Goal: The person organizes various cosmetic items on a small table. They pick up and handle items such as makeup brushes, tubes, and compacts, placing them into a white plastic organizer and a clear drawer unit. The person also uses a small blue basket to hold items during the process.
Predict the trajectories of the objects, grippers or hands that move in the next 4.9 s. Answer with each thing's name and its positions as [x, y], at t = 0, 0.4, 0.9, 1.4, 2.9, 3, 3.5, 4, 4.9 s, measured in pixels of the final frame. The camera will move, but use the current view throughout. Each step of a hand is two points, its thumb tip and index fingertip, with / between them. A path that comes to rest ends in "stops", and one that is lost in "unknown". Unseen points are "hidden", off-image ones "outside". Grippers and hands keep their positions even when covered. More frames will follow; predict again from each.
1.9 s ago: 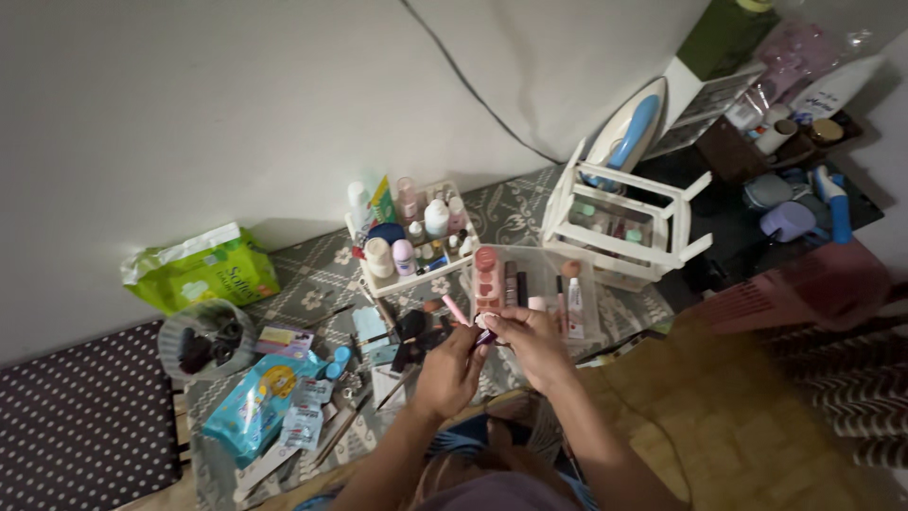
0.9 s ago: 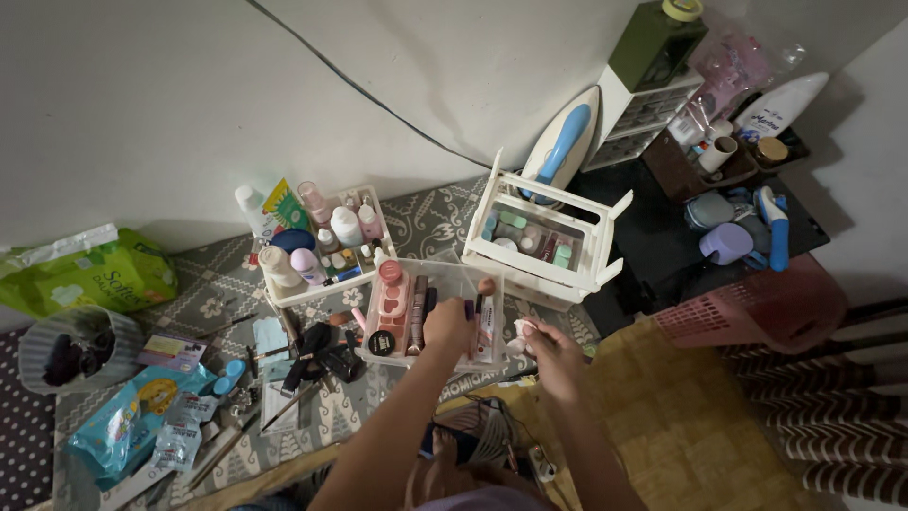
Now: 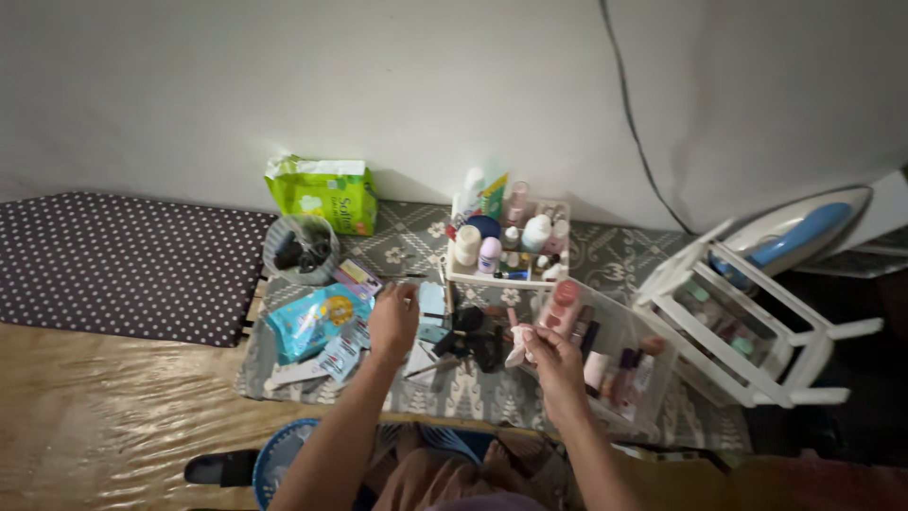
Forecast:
crumpled white wipe: [518, 345] [471, 346] [480, 357] hidden hidden hidden hidden hidden hidden
bunch of slim makeup brushes: hidden hidden hidden hidden [404, 390] [403, 388] [409, 375] [403, 355] [407, 352]
left hand: [414, 299]/[414, 288] [402, 281]/[407, 277] [415, 265]/[416, 257] [402, 375]/[400, 365] [405, 367]/[408, 367] [405, 365]/[407, 364] [407, 355]/[418, 353] [402, 338]/[412, 337] [409, 315]/[418, 326]
right hand: [529, 334]/[521, 331] [495, 333]/[478, 330] [487, 359]/[481, 346] [454, 362]/[454, 355] [468, 401]/[461, 393] [471, 409]/[460, 400] [456, 369]/[458, 358] [454, 307]/[461, 305] [438, 316]/[441, 303]

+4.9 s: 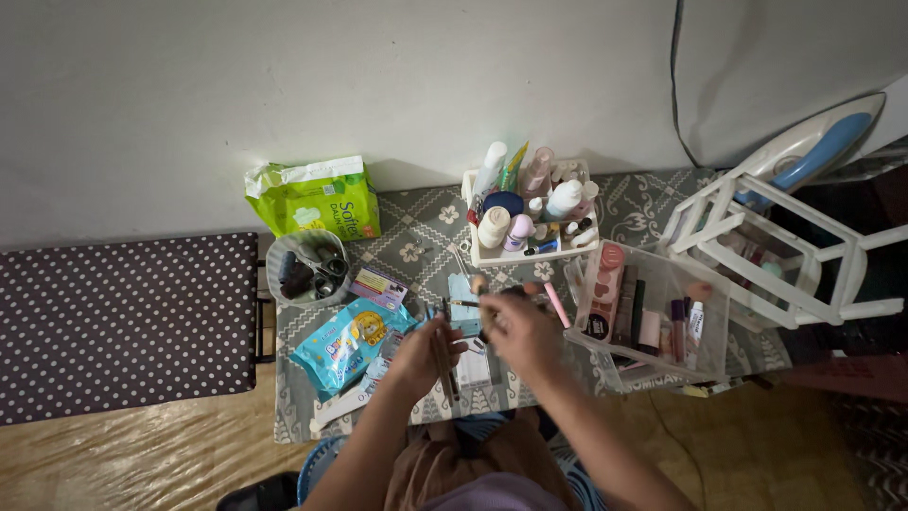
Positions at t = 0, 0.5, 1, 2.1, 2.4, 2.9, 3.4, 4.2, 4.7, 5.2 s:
bunch of slim makeup brushes: [444, 358] [442, 368] [428, 389] [426, 367] [424, 370] [394, 379] [387, 381] [454, 347] [612, 315] [599, 296]
left hand: [436, 318]/[448, 328] [442, 349]/[447, 336] [433, 349]/[431, 358] [426, 319]/[428, 330] [428, 319]/[438, 336] [390, 351]/[394, 344] [380, 346]/[390, 347] [458, 312]/[458, 314] [628, 296]/[626, 288] [622, 286]/[607, 282]
right hand: [480, 318]/[481, 304] [506, 354]/[496, 332] [506, 359]/[516, 357] [468, 384]/[466, 361] [457, 375]/[457, 351] [446, 314]/[455, 312] [445, 303]/[458, 303] [504, 325]/[504, 325] [682, 334]/[672, 336] [694, 334]/[680, 340]

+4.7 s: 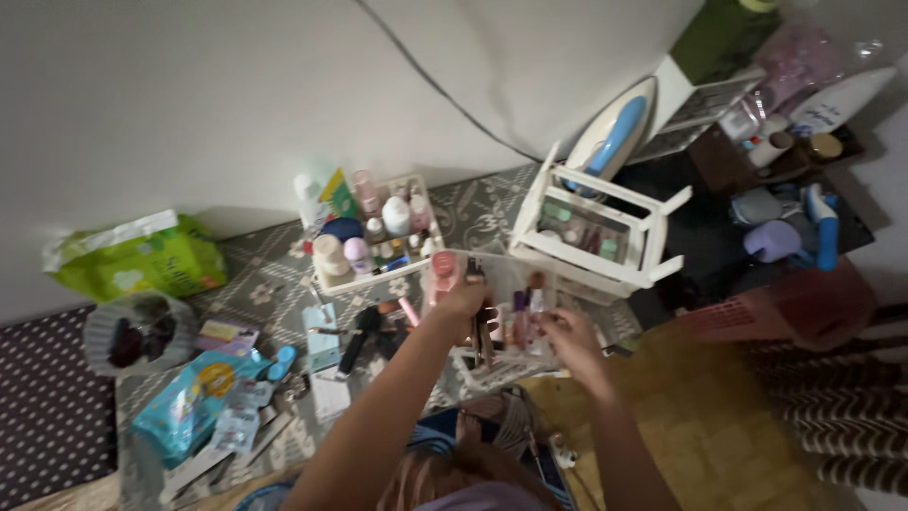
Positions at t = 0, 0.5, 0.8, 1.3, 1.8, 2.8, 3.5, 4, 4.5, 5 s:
bunch of slim makeup brushes: [478, 315] [476, 298] [471, 287] [513, 288] [508, 303] [485, 299] [520, 280] [524, 281] [520, 279] [515, 275]
short blush brush with tan bristles: [536, 282] [536, 282] [536, 282] [549, 283] [546, 281] hidden [555, 288] [555, 291] [541, 295] [536, 283]
left hand: [489, 294]/[486, 286] [497, 283]/[486, 283] [486, 271]/[474, 283] [520, 293]/[510, 287] [530, 289]/[519, 294] [496, 273]/[493, 281] [513, 279]/[510, 272] [513, 283]/[520, 270] [505, 283]/[510, 271] [491, 281]/[494, 273]
right hand: [540, 319]/[536, 322] [545, 317]/[542, 325] [531, 316]/[532, 318] [554, 303]/[549, 309] [557, 305]/[553, 308] [551, 291]/[543, 282] [563, 296]/[567, 285] [561, 302]/[569, 288] [548, 308]/[547, 292] [523, 304]/[527, 292]

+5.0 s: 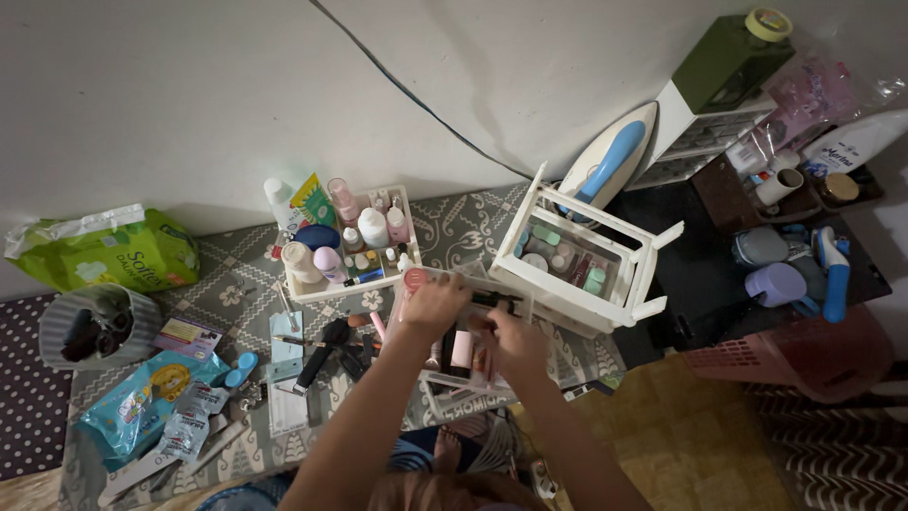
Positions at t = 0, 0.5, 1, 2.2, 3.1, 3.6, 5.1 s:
bunch of slim makeup brushes: [485, 297] [465, 294] stops
large black powder brush: [322, 352] [322, 352] [322, 352] [218, 336] [197, 345] stops
short blush brush with tan bristles: [499, 309] [490, 315] [480, 320] stops
left hand: [456, 302]/[462, 294] [446, 313]/[446, 304] [291, 386]/[287, 376] [228, 336]/[230, 340] [263, 386]/[264, 378] [254, 386]/[262, 377] [315, 423]/[315, 419]
right hand: [481, 332]/[488, 318] [475, 332]/[480, 327] [355, 363]/[358, 351] [301, 384]/[307, 373] [312, 394]/[319, 388] [323, 397]/[330, 393] [322, 394]/[316, 392]

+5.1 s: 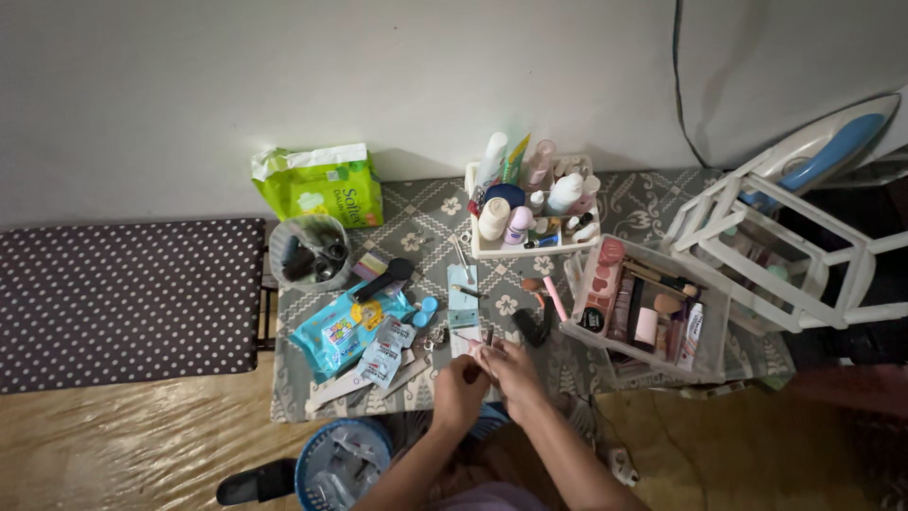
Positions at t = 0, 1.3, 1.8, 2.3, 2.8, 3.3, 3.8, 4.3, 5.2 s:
crumpled white wipe: [487, 352] [514, 363] [495, 356] [519, 373] [510, 385] [519, 372] [604, 408] hidden hidden
clear plastic makeup drawer: [648, 309] [648, 309] [648, 309] [648, 309] [648, 309] [648, 309] [648, 309] [628, 309] [660, 305]
dark cosmetic pencil: [487, 342] [501, 362] [496, 372] [494, 358] [482, 359] [513, 349] [621, 360] [719, 369] [709, 356]
left hand: [485, 373]/[481, 370] [493, 380]/[504, 377] [496, 375]/[496, 370] [492, 375]/[495, 367] [490, 370]/[482, 364] [506, 373]/[496, 364] [542, 335]/[533, 331] [546, 309]/[542, 314] [599, 387]/[592, 380]
right hand: [483, 347]/[473, 344] [506, 336]/[488, 330] [506, 341]/[488, 346] [515, 344]/[500, 332] [494, 361]/[486, 354] [517, 346]/[505, 344] [633, 369]/[610, 372] [690, 354]/[698, 367] [689, 352]/[702, 351]

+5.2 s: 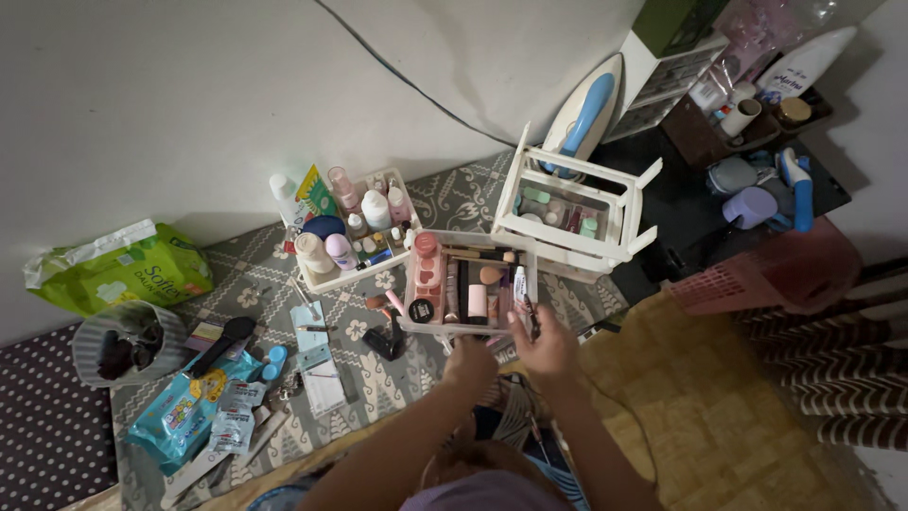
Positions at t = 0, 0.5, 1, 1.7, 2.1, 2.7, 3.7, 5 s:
dark cosmetic pencil: [531, 315] [519, 319] [499, 322] [359, 363] [279, 379] [269, 388] [298, 380] [363, 349]
small black pencil sharpener: hidden hidden hidden [292, 359] [246, 373] [244, 374] [250, 384] [315, 378]
left hand: [483, 371]/[478, 366] [479, 365]/[474, 351] [481, 359]/[481, 342] [282, 370]/[293, 358] [236, 384]/[251, 368] [231, 380]/[248, 369] [230, 402]/[247, 366] [299, 383]/[306, 367]
right hand: [512, 318]/[526, 312] [503, 319]/[513, 309] [482, 326]/[494, 307] [360, 372]/[354, 355] [288, 388]/[280, 370] [271, 393]/[258, 374] [299, 392]/[298, 379] [365, 361]/[369, 354]

